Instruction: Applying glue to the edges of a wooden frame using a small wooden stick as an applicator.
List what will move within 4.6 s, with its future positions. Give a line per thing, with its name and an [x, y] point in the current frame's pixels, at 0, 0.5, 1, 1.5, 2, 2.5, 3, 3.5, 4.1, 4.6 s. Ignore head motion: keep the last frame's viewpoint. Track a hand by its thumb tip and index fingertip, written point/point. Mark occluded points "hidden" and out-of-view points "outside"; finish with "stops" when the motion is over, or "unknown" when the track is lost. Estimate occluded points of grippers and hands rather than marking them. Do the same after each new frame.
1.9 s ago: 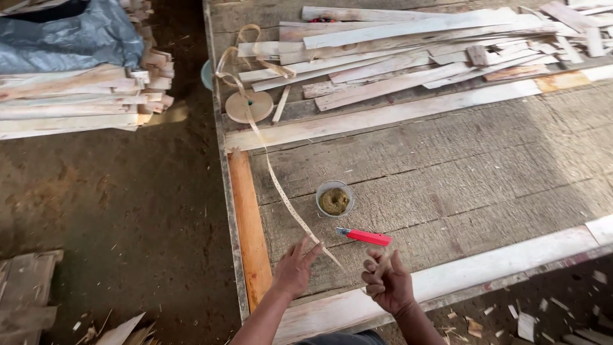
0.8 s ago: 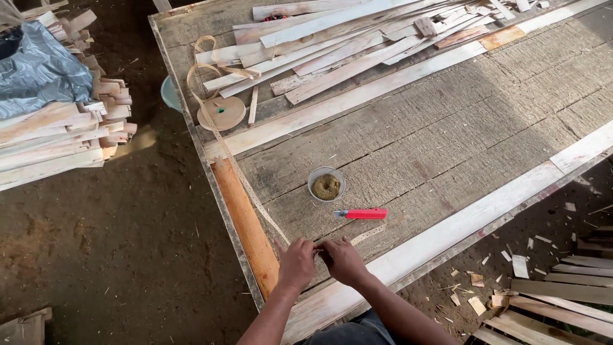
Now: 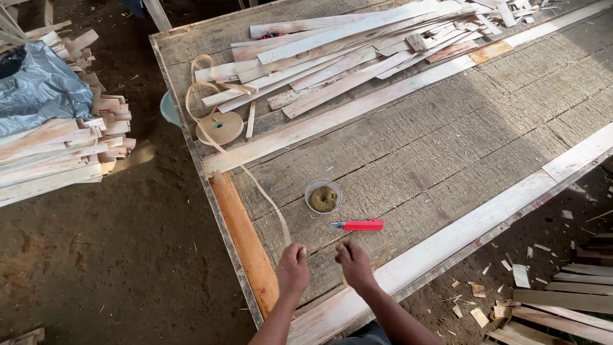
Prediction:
clear plastic cup with brown contents: [323, 197] [323, 197] [323, 197] [330, 195] [430, 183] [490, 171] [517, 147] [531, 141] stops
long paper tape trailing from a roll: [241, 169] [232, 173] [231, 177] [231, 177] hidden hidden hidden hidden hidden hidden
short piece of perforated paper tape: [374, 264] [376, 262] [375, 282] [408, 267] [512, 236] [552, 226] [563, 165] [571, 147] [582, 138] [569, 139]
left hand: [304, 250]/[308, 252] [306, 260]/[300, 250] [331, 226]/[321, 212] [337, 213]/[332, 211] [438, 204]/[432, 199] [498, 191]/[492, 187] [529, 166]/[523, 161] [547, 158]/[540, 152] [579, 137]/[577, 137] [557, 134]/[559, 137]
right hand: [338, 247]/[337, 254] [351, 247]/[345, 245] [382, 250]/[382, 256] [426, 240]/[422, 225] [526, 197]/[515, 198] [559, 193]/[555, 194] [573, 169]/[566, 167] [578, 150]/[577, 148] [586, 136]/[581, 136] [588, 144]/[582, 147]

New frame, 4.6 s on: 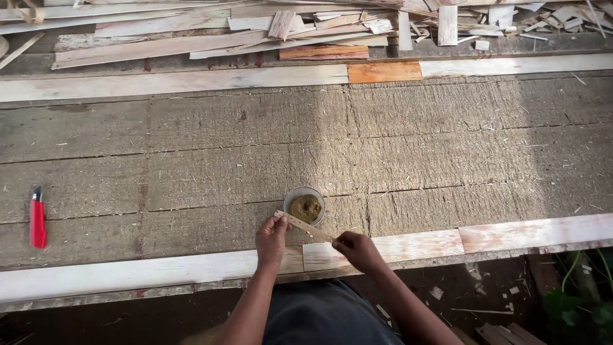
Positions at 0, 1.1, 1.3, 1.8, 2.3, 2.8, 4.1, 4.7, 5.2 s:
short piece of perforated paper tape: [310, 229] [303, 216] [303, 217] [300, 211] [305, 215] [314, 227] [315, 259] stops
left hand: [285, 218]/[289, 222] [292, 211]/[293, 215] [279, 209]/[278, 202] [301, 237]/[304, 211] [301, 233]/[303, 213] [298, 232]/[302, 214] [290, 269]/[300, 252] [290, 268]/[296, 247] [291, 266]/[295, 246]
right hand: [334, 246]/[335, 244] [312, 222]/[315, 228] [312, 223]/[318, 225] [307, 221]/[318, 222] [310, 220]/[317, 230] [321, 234]/[327, 242] [326, 261]/[334, 264] [318, 256]/[323, 264] [323, 259]/[327, 265]

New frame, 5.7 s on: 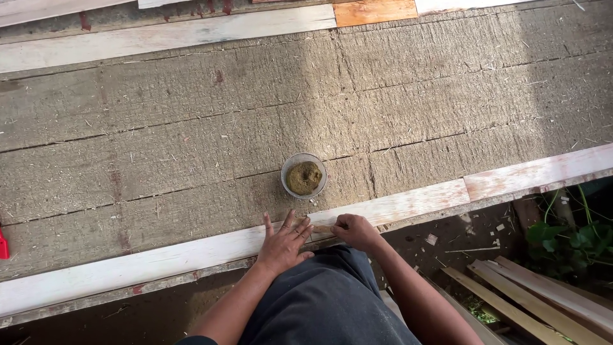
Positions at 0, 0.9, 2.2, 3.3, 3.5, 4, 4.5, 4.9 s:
short piece of perforated paper tape: [323, 229] [324, 230] [331, 231] [331, 232] [330, 235] [326, 245] [334, 197] [338, 197]
left hand: [313, 255]/[312, 226] [314, 258]/[313, 225] [315, 261]/[321, 230] [317, 261]/[319, 229] [322, 263]/[322, 230] [314, 256]/[318, 227] [310, 225]/[293, 198] [297, 226]/[288, 196]
right hand: [333, 229]/[337, 233] [332, 231]/[336, 233] [338, 229]/[347, 232] [340, 231]/[345, 235] [334, 244]/[338, 242] [323, 261]/[329, 259] [315, 233]/[338, 209] [328, 228]/[342, 206]

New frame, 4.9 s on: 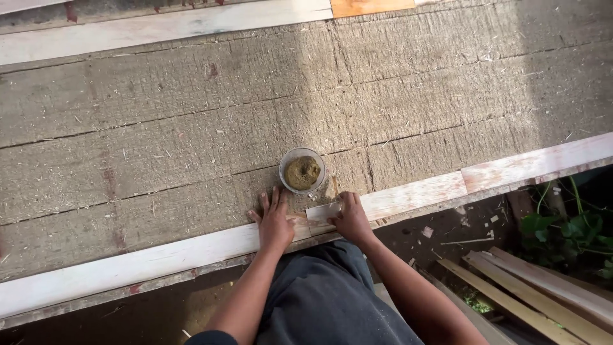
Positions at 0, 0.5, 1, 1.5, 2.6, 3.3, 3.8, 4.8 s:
short piece of perforated paper tape: [335, 190] [315, 175] [310, 172] [308, 177] [307, 163] [328, 159] [314, 227] [312, 221]
left hand: [295, 219]/[285, 190] [280, 183]/[280, 168] [308, 200]/[303, 179] [316, 203]/[304, 178] [314, 187]/[305, 158] [319, 178]/[300, 156] [283, 219]/[287, 208] [310, 249]/[310, 227]
right hand: [326, 221]/[340, 199] [310, 184]/[313, 186] [312, 177]/[318, 179] [314, 181]/[316, 181] [310, 164]/[312, 165] [333, 163]/[340, 160] [319, 220]/[324, 216] [320, 215]/[323, 215]

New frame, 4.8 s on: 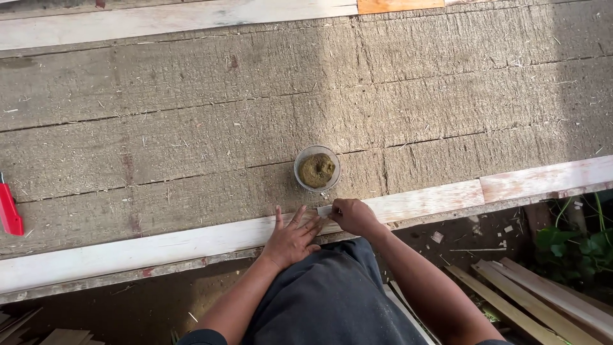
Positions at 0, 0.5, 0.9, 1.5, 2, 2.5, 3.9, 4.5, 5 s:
clear plastic cup with brown contents: [317, 169] [317, 169] [317, 169] [317, 169] [317, 169] [317, 169] [317, 169] [317, 169] [329, 167]
short piece of perforated paper tape: [325, 219] [324, 221] [324, 221] [328, 224] [332, 226] [323, 229] [327, 211] [336, 208] [375, 199]
left hand: [321, 248]/[322, 226] [319, 253]/[320, 228] [312, 233]/[306, 219] [326, 222]/[300, 190] [320, 226]/[303, 187] [311, 232]/[305, 190] [324, 203]/[323, 202] [314, 192]/[301, 185] [325, 185]/[325, 188]
right hand: [333, 215]/[336, 214] [332, 216]/[336, 216] [332, 216]/[336, 216] [336, 224]/[339, 222] [344, 224]/[344, 226] [326, 225]/[340, 208] [330, 216]/[332, 210] [348, 215]/[350, 215] [386, 209]/[386, 211]

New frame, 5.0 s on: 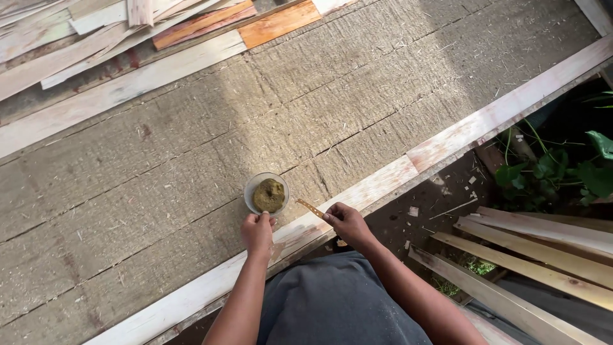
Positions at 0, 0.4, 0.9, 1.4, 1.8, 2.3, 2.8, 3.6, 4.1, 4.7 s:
clear plastic cup with brown contents: [267, 195] [335, 166] [377, 133] stops
short piece of perforated paper tape: [314, 210] [368, 177] [426, 144] [419, 154] [416, 157] [415, 151] [399, 142] [387, 115] [387, 119] [392, 119]
left hand: [267, 213]/[270, 216] [334, 183]/[334, 187] [406, 165]/[401, 158] [422, 180]/[411, 165] [421, 183]/[408, 166] [406, 175]/[396, 167] [398, 138]/[395, 141] [395, 125]/[383, 110] [407, 137]/[388, 117] [406, 137]/[386, 116]
right hand: [326, 216]/[328, 217] [378, 184]/[380, 187] [434, 146]/[435, 149] [431, 153]/[432, 151] [428, 156]/[424, 153] [428, 155]/[430, 155] [413, 149]/[409, 148] [392, 126]/[397, 126] [391, 124]/[400, 122] [396, 123]/[403, 130]

